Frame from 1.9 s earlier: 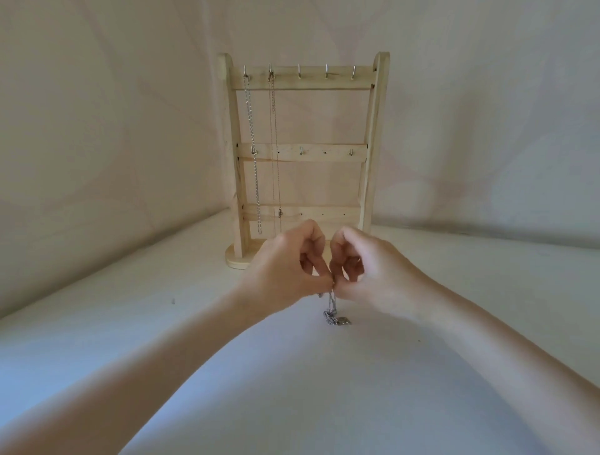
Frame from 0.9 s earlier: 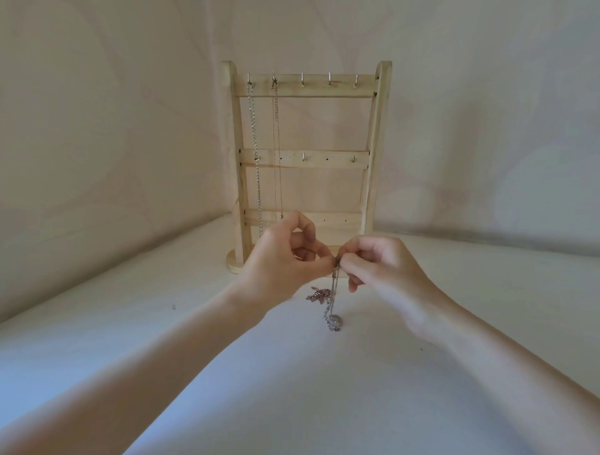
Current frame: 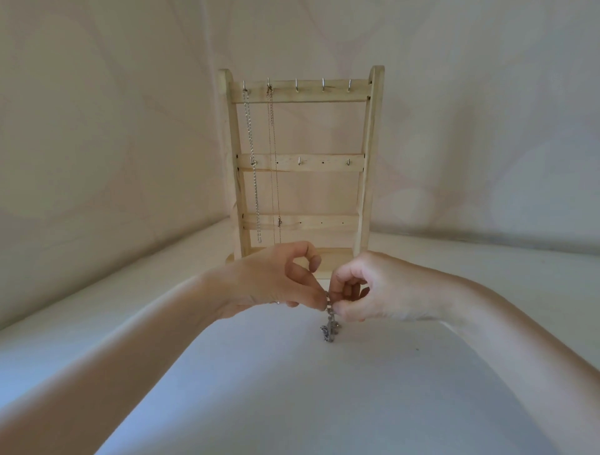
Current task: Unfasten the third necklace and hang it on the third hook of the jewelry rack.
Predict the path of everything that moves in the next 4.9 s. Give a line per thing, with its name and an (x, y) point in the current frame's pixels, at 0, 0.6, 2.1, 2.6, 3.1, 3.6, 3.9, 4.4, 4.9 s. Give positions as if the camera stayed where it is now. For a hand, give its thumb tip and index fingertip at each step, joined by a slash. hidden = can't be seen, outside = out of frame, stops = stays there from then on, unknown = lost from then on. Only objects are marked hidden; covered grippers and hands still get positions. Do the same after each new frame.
silver necklace with heart pendant: (331, 322) (331, 309) (331, 307) (341, 304) (333, 307) (329, 315) (335, 327) (333, 308) (325, 307)
left hand: (323, 307)/(317, 274) (324, 271)/(333, 279) (329, 263)/(329, 270) (345, 282)/(343, 269) (337, 273)/(334, 275) (337, 283)/(337, 292) (336, 306)/(337, 311) (330, 282)/(331, 288) (319, 256)/(322, 268)
right hand: (327, 310)/(331, 314) (331, 277)/(338, 280) (328, 279)/(325, 267) (332, 259)/(333, 260) (335, 270)/(330, 266) (336, 294)/(337, 292) (332, 309)/(338, 308) (332, 287)/(335, 286) (325, 300)/(331, 300)

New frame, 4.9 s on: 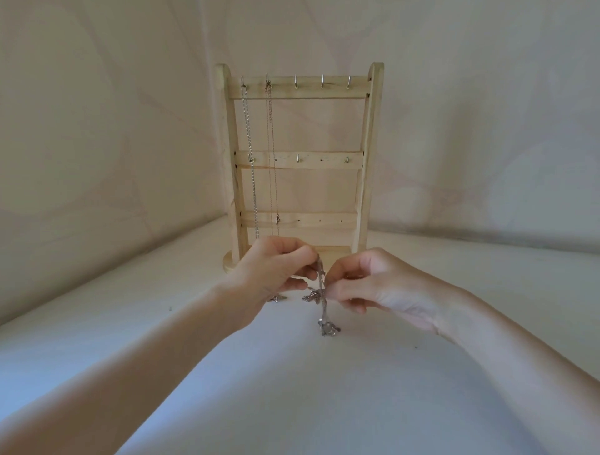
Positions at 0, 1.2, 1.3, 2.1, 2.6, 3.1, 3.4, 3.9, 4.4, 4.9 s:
silver necklace with heart pendant: (323, 305) (331, 278) (334, 274) (329, 288) (327, 297) (343, 297) (344, 298) (335, 295) (343, 296) (332, 297)
left hand: (317, 254)/(321, 266) (318, 250)/(315, 243) (318, 250)/(315, 243) (324, 259)/(330, 264) (329, 261)/(331, 265) (345, 300)/(345, 302) (350, 304)/(347, 300) (329, 273)/(329, 279) (338, 277)/(340, 287) (333, 279)/(333, 290)
right hand: (324, 298)/(330, 297) (341, 263)/(341, 261) (343, 260)/(342, 257) (343, 259)/(342, 251) (319, 291)/(322, 293) (330, 273)/(331, 276) (328, 274)/(330, 275) (329, 277)/(330, 274) (333, 271)/(332, 272) (329, 280)/(325, 275)

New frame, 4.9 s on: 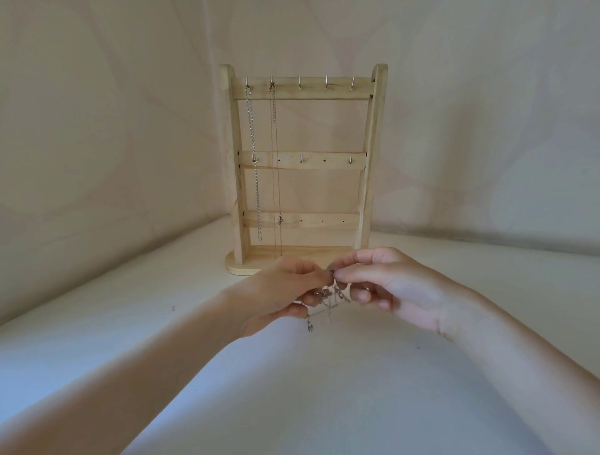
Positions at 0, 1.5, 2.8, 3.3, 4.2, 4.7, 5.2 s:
silver necklace with heart pendant: (335, 296) (329, 302) (321, 275) (325, 284) (332, 290) (329, 289) (312, 301)
left hand: (335, 279)/(336, 290) (330, 266)/(337, 290) (313, 247)/(327, 266) (316, 247)/(320, 274) (328, 263)/(325, 286) (330, 291)/(330, 294) (324, 292)/(301, 290)
right hand: (331, 280)/(327, 275) (329, 280)/(336, 290) (352, 251)/(355, 254) (335, 255)/(340, 255) (345, 259)/(344, 256) (343, 270)/(337, 266) (319, 288)/(319, 286)

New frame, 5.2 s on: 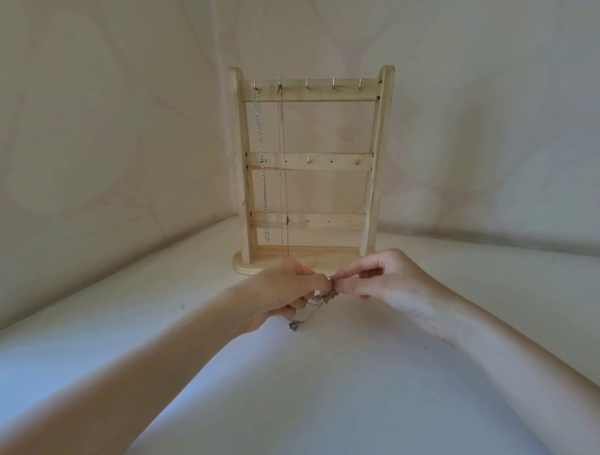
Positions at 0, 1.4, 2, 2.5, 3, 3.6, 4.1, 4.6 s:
silver necklace with heart pendant: (320, 300) (323, 270) (327, 288) (327, 290) (345, 288) (330, 296) (335, 278) (334, 289)
left hand: (331, 292)/(309, 290) (319, 268)/(313, 274) (323, 272)/(324, 280) (316, 261)/(319, 266) (344, 285)/(343, 292) (322, 265)/(321, 271) (321, 261)/(319, 266) (324, 268)/(323, 275)
right hand: (326, 288)/(326, 285) (355, 256)/(360, 261) (340, 265)/(342, 269) (331, 288)/(329, 285) (355, 260)/(359, 257) (335, 293)/(338, 297) (340, 259)/(342, 262) (347, 249)/(349, 251)

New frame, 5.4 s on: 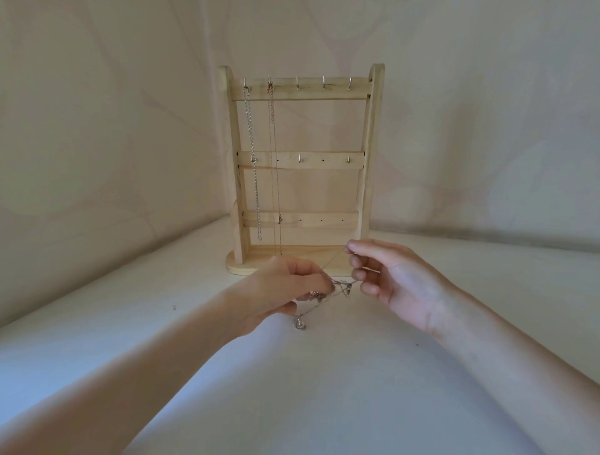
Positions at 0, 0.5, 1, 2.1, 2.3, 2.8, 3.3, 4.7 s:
silver necklace with heart pendant: (336, 286) (332, 286) (320, 269) (311, 301) (312, 298) (319, 294) (331, 309) (327, 311)
left hand: (331, 290)/(330, 294) (304, 268)/(309, 268) (297, 256)/(301, 252) (307, 211)/(312, 226) (303, 210)/(308, 224) (296, 223)/(303, 235) (329, 270)/(328, 269) (321, 280)/(324, 280)
right hand: (343, 248)/(343, 253) (344, 256)/(344, 252) (334, 280)/(334, 285) (313, 299)/(305, 300) (316, 297)/(306, 298) (320, 289)/(317, 291) (322, 279)/(326, 282) (317, 281)/(325, 282)

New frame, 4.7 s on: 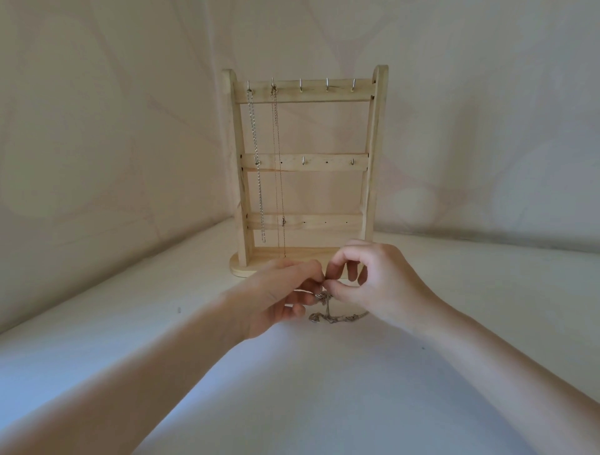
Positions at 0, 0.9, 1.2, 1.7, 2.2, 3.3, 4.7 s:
left hand: (326, 282)/(328, 282) (322, 270)/(323, 277) (328, 283)/(325, 285) (336, 283)/(335, 289) (327, 270)/(328, 274) (329, 282)/(325, 292) (334, 281)/(324, 264)
right hand: (322, 284)/(329, 285) (327, 276)/(331, 277) (333, 287)/(342, 288) (337, 283)/(348, 283) (327, 266)/(330, 267) (329, 281)/(337, 264) (333, 272)/(346, 253)

